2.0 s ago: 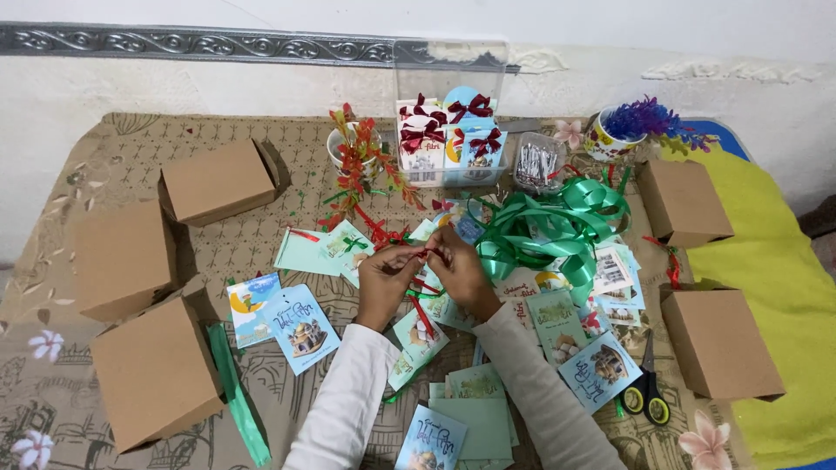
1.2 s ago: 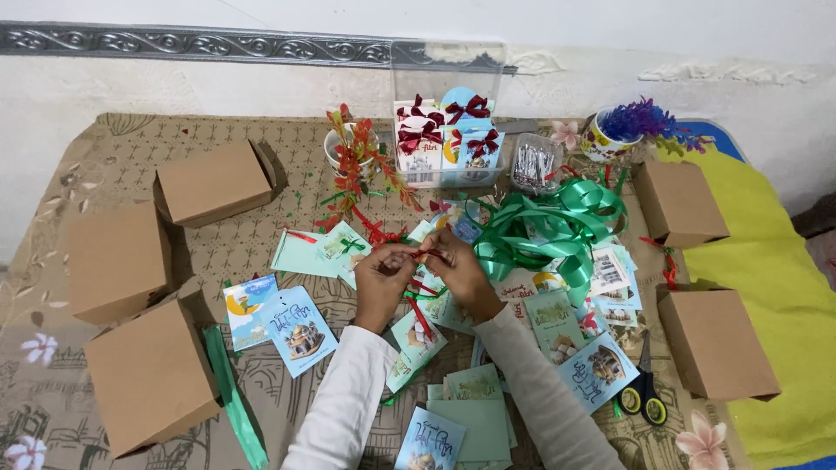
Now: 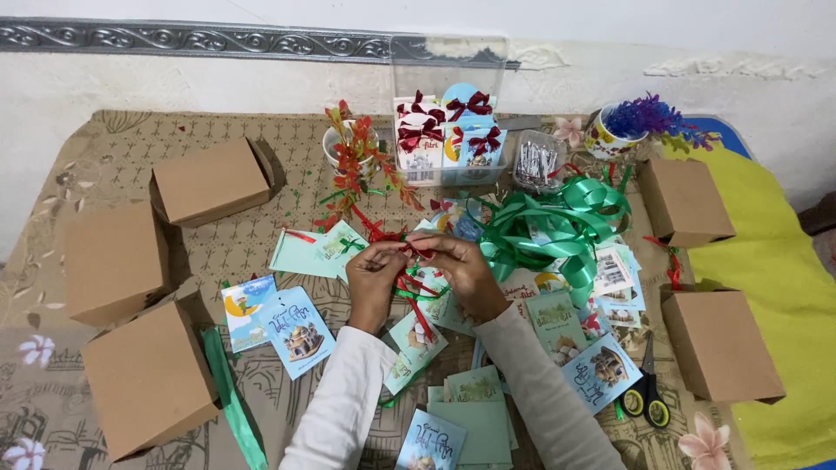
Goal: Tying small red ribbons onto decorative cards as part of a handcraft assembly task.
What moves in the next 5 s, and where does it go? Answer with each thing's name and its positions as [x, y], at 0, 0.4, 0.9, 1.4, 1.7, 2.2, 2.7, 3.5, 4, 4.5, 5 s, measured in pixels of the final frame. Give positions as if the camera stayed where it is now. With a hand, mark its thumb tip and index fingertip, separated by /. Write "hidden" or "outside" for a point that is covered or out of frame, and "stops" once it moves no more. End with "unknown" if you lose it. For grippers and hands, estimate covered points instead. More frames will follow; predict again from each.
small dark red ribbon: [414, 252] [420, 254] [421, 252] [419, 250] [420, 249] [421, 250] [414, 249] [415, 244] [432, 252] [412, 245] [411, 248]
left hand: [406, 253]/[405, 244] [412, 254]/[408, 246] [411, 253]/[408, 245] [410, 254]/[408, 247] [411, 254]/[408, 246] [413, 252]/[411, 246] [415, 250]/[412, 242] [373, 239]/[373, 240] [422, 261]/[418, 262] [381, 241]/[389, 250] [384, 244]/[390, 242]
right hand: [424, 256]/[412, 242] [419, 257]/[415, 244] [415, 254]/[412, 242] [419, 252]/[415, 240] [417, 253]/[411, 238] [427, 258]/[424, 244] [423, 247]/[417, 239] [443, 243]/[437, 236] [452, 227]/[456, 232] [435, 247]/[435, 245] [438, 243]/[435, 244]

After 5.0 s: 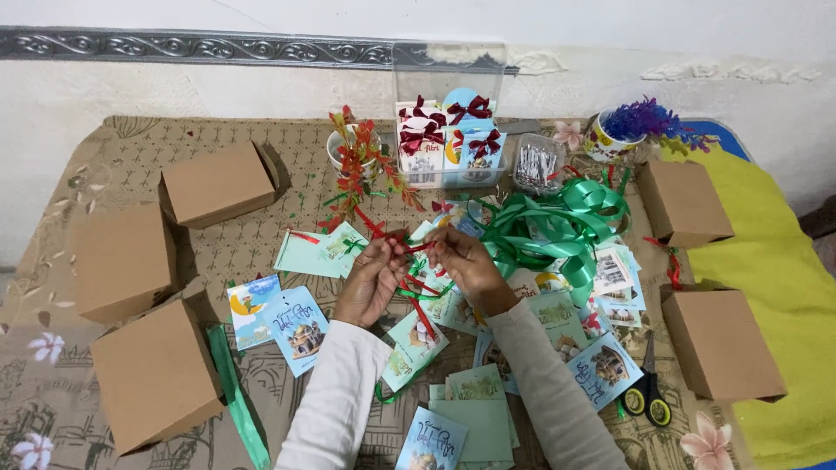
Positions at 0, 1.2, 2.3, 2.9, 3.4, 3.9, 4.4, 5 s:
left hand: [386, 245]/[392, 242] [406, 250]/[402, 247] [413, 252]/[413, 245] [412, 254]/[417, 249] [411, 258]/[412, 249] [427, 261]/[420, 249] [422, 256]/[422, 246] [423, 254]/[421, 247]
right hand: [439, 244]/[436, 245] [420, 248]/[425, 240] [420, 249]/[416, 241] [421, 257]/[424, 245] [419, 256]/[417, 252] [420, 258]/[421, 247] [428, 252]/[426, 246] [425, 251]/[423, 246]

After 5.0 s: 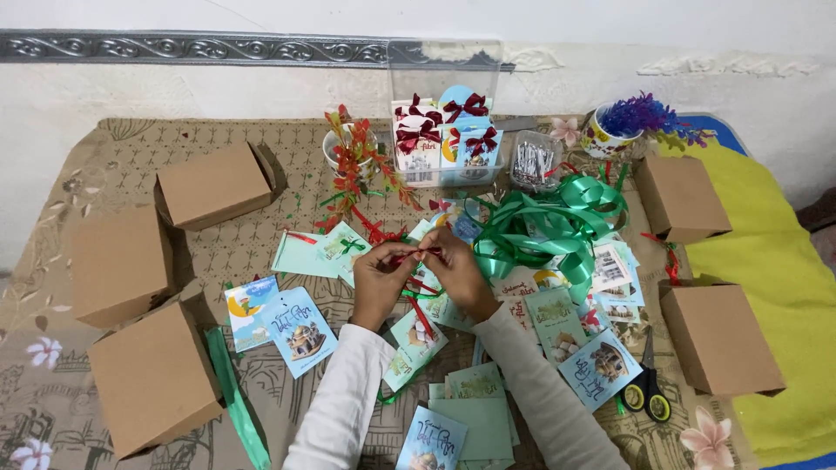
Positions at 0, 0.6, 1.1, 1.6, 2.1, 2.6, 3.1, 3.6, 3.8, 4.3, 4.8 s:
small dark red ribbon: [417, 255] [423, 253] [428, 257] [429, 253] [430, 248] [431, 245] [430, 251] stops
left hand: [420, 254]/[417, 246] [420, 258]/[422, 252] [423, 260]/[428, 257] [425, 258]/[432, 257] [427, 256]/[427, 252] [427, 256]/[423, 253] [424, 261]/[422, 251] [427, 256]/[420, 245] [427, 255]/[420, 247] [429, 260]/[412, 246] [431, 267]/[419, 244]
right hand: [422, 251]/[420, 246] [429, 250]/[429, 244] [426, 248]/[427, 248] [432, 246]/[431, 244] [435, 239]/[432, 237] [445, 236]/[442, 233] [445, 234]/[440, 234] [430, 250]/[428, 247] [431, 250]/[428, 245] [428, 247]/[423, 241] [433, 242]/[429, 243]

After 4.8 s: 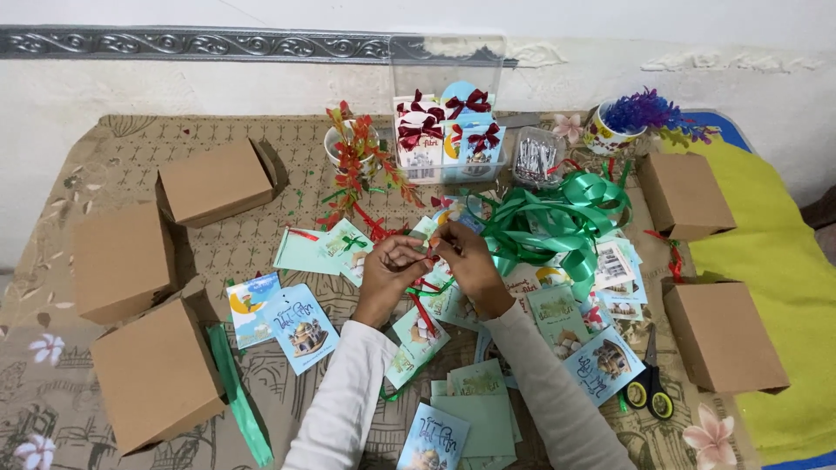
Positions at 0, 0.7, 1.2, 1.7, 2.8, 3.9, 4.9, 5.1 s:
small dark red ribbon: [427, 249] [406, 234] [414, 240] [414, 238] [417, 244] stops
left hand: [433, 264]/[421, 242] [411, 247]/[398, 230] [414, 248]/[403, 235] [417, 249]/[407, 236] [419, 251]/[414, 239] [422, 252]/[419, 239] [431, 260]/[423, 247] [426, 257]/[419, 249]
right hand: [435, 239]/[431, 241] [416, 255]/[425, 244] [434, 245]/[430, 235] [433, 240]/[427, 234] [426, 236]/[421, 228] [427, 243]/[426, 238] [433, 239]/[436, 241] [433, 239]/[436, 242]

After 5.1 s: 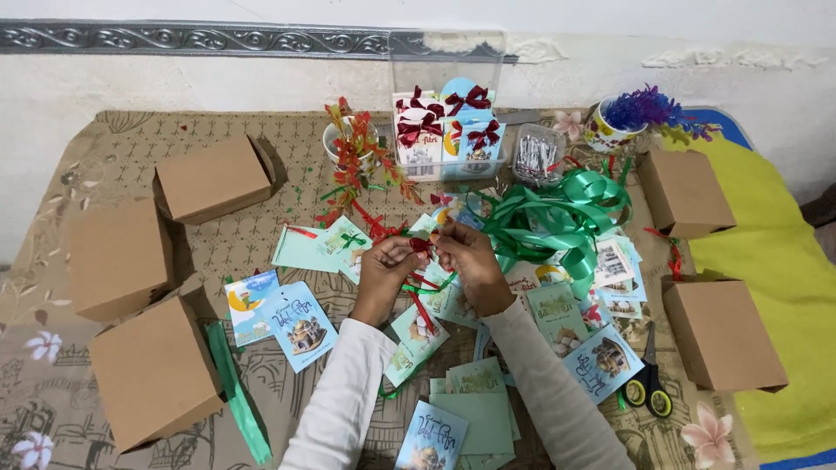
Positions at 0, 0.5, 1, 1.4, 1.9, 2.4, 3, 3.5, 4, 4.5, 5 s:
right hand: [432, 237]/[435, 239] [434, 236]/[434, 229] [432, 235]/[430, 230] [429, 240]/[424, 233] [420, 242]/[419, 232] [437, 234]/[432, 237] [426, 245]/[424, 234] [429, 240]/[427, 238] [428, 245]/[424, 245] [432, 244]/[427, 244] [431, 250]/[433, 250]

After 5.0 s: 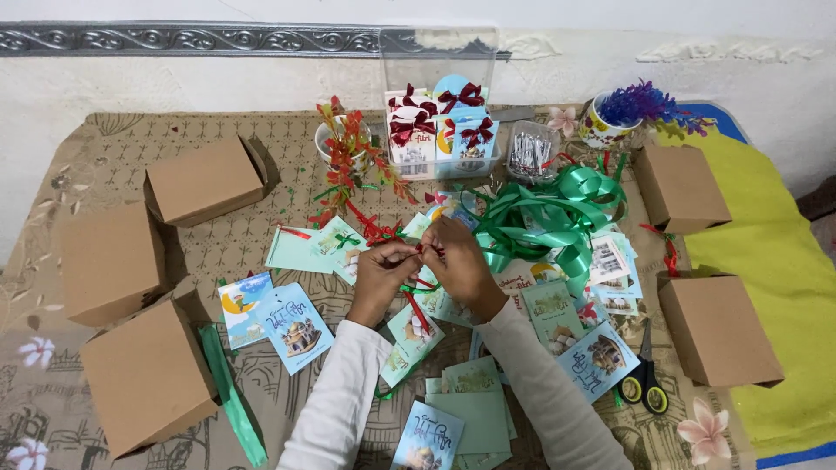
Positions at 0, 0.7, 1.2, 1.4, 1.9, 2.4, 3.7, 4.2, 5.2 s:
small dark red ribbon: [425, 251] [416, 250] [418, 249] [418, 249] [420, 255] [414, 247] [410, 242] [408, 248] [392, 252]
left hand: [422, 258]/[420, 252] [418, 257]/[416, 253] [418, 257]/[417, 257] [417, 259]/[416, 257] [421, 259]/[422, 255] [408, 249]/[408, 243] [408, 251]/[402, 248] [409, 250]/[407, 254] [393, 250]/[393, 245]
right hand: [425, 249]/[427, 249] [420, 243]/[415, 243] [421, 242]/[418, 245] [422, 242]/[419, 245] [425, 238]/[418, 240] [416, 242]/[414, 234] [409, 252]/[402, 220] [410, 246]/[406, 239] [548, 171]/[550, 169]

